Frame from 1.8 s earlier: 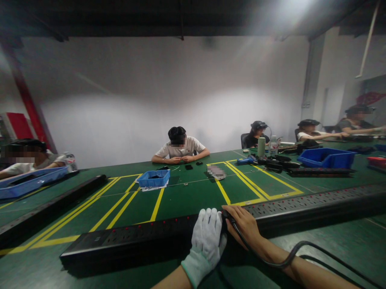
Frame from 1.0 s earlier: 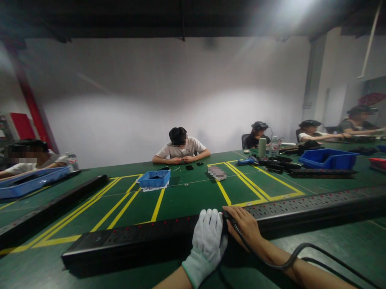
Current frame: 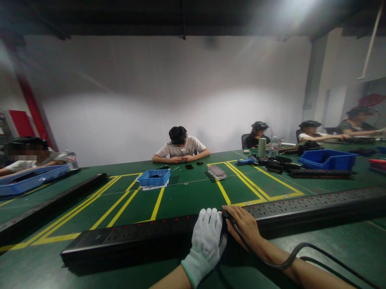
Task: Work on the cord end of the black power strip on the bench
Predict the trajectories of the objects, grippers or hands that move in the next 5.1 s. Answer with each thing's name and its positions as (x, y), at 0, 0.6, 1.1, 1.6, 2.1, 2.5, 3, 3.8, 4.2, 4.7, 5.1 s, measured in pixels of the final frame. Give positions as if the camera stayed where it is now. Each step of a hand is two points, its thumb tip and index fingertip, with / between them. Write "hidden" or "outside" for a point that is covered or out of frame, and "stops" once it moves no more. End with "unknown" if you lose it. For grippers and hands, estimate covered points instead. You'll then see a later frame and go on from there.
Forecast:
black plug with power cord: (232, 220) (231, 220) (232, 220) (232, 220) (231, 219) (231, 220) (232, 219) (222, 209) (217, 221) stops
left hand: (224, 233)/(221, 213) (224, 232)/(221, 214) (225, 233)/(222, 213) (225, 233)/(222, 213) (225, 233)/(221, 213) (225, 233)/(221, 213) (225, 233)/(222, 213) (211, 233)/(208, 214) (212, 232)/(210, 214) stops
right hand: (230, 218)/(223, 207) (231, 218)/(223, 207) (231, 218)/(224, 208) (231, 218)/(223, 208) (230, 218)/(223, 208) (230, 218)/(223, 208) (230, 216)/(224, 207) (217, 210)/(213, 206) (217, 219)/(211, 210) stops

